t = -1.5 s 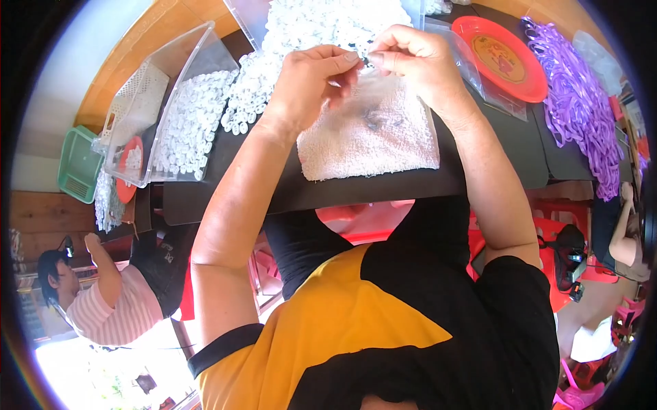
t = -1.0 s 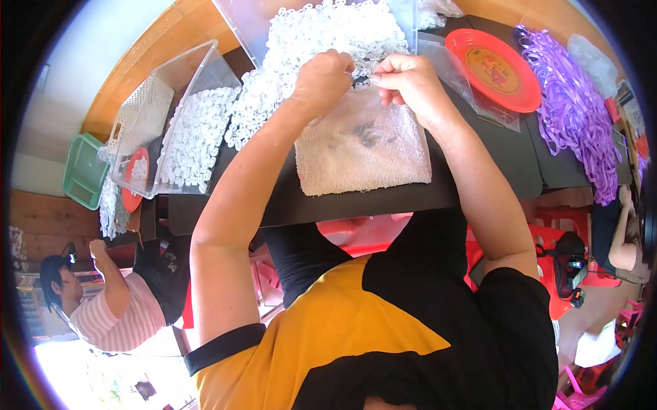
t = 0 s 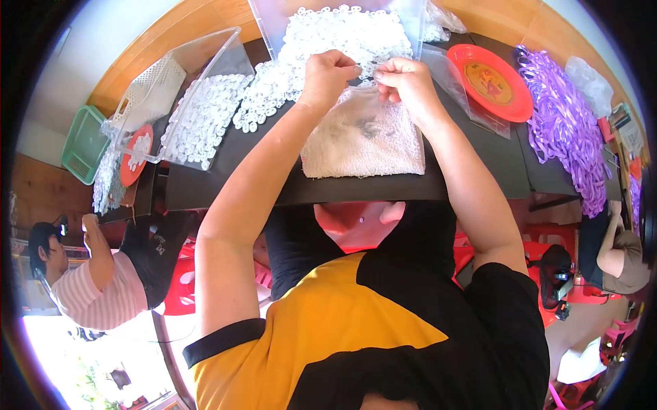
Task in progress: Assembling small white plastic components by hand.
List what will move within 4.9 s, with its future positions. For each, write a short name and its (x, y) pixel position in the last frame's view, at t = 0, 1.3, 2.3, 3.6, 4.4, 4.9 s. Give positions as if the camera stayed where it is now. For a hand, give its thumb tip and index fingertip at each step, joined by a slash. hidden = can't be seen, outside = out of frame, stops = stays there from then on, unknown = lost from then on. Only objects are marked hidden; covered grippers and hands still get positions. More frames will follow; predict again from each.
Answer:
small white plastic housing: (361, 70) (363, 87) (353, 81) (356, 83) (338, 82) (347, 83)
left hand: (358, 73)/(352, 70) (365, 86)/(360, 84) (349, 79)/(354, 82) (352, 82)/(352, 87) (336, 81)/(338, 86) (345, 81)/(345, 86)
right hand: (378, 73)/(375, 76) (369, 79)/(366, 80) (360, 79)/(362, 78) (365, 84)/(364, 82) (378, 67)/(377, 67) (368, 88)/(370, 84)

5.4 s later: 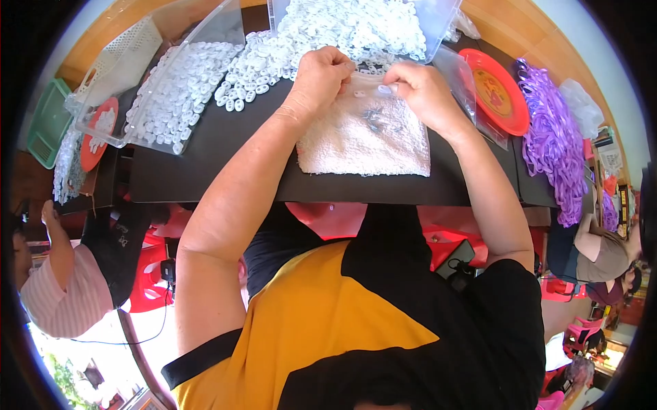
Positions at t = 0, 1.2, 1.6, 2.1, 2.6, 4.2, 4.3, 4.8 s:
small white plastic insert: (385, 90) (393, 93) (393, 94) (381, 66) (380, 60) (380, 60) (379, 60) (376, 64)
right hand: (396, 84)/(394, 81) (405, 94)/(393, 85) (401, 94)/(393, 86) (383, 68)/(383, 66) (389, 59)/(380, 54) (389, 59)/(381, 56) (389, 59)/(382, 55) (384, 61)/(377, 59)

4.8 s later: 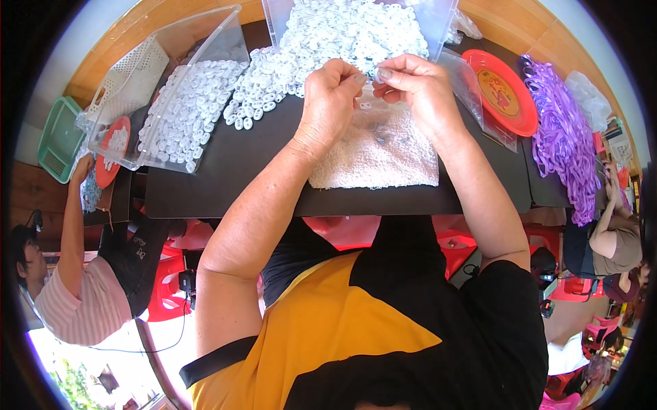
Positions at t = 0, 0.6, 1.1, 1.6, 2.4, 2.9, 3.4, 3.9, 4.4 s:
left hand: (361, 77)/(361, 83) (365, 76)/(364, 83) (363, 78)/(363, 84) (364, 75)/(365, 80) (389, 87)/(381, 70) (391, 91)/(376, 80) (380, 80)/(369, 74) (119, 44)/(109, 43) (362, 108)/(357, 97)
right hand: (385, 71)/(378, 69) (384, 69)/(379, 67) (381, 68)/(374, 69) (383, 69)/(375, 74) (389, 68)/(381, 82) (387, 77)/(387, 97) (381, 68)/(378, 85) (401, 56)/(393, 70) (395, 64)/(392, 79)

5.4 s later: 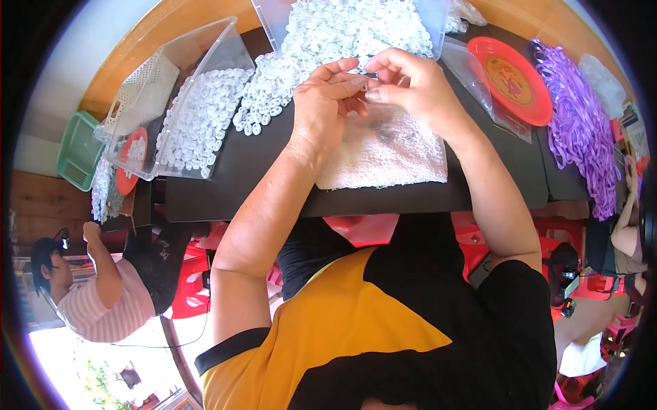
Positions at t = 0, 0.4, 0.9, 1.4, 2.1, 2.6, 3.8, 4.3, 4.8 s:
small white plastic piece with hole: (368, 88) (364, 85) (367, 81) (368, 78) (369, 81) (368, 81) hidden hidden (366, 70)
left hand: (357, 77)/(355, 65) (351, 75)/(355, 66) (362, 74)/(368, 80) (357, 75)/(364, 82) (367, 76)/(368, 84) (367, 79)/(367, 84) (337, 61)/(343, 63) (339, 63)/(346, 66) (360, 70)/(366, 72)
right hand: (375, 87)/(372, 76) (370, 86)/(368, 75) (375, 84)/(372, 72) (388, 91)/(387, 84) (394, 123)/(397, 122) (418, 110)/(415, 108) (350, 110)/(346, 107) (351, 105)/(344, 102) (384, 65)/(376, 56)

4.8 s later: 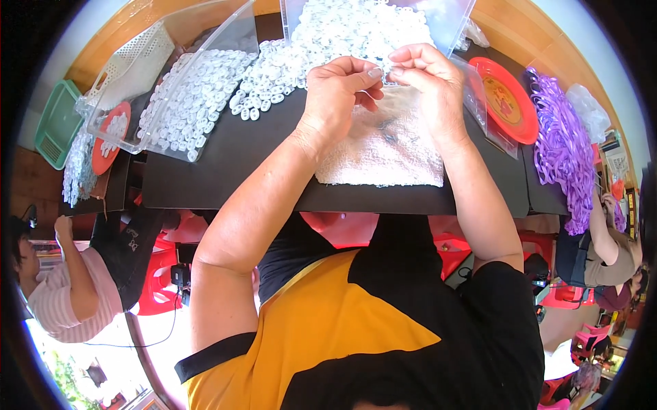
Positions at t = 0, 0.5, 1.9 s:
right hand: (400, 70)/(394, 60) (396, 70)/(392, 62) (384, 74)/(385, 73)

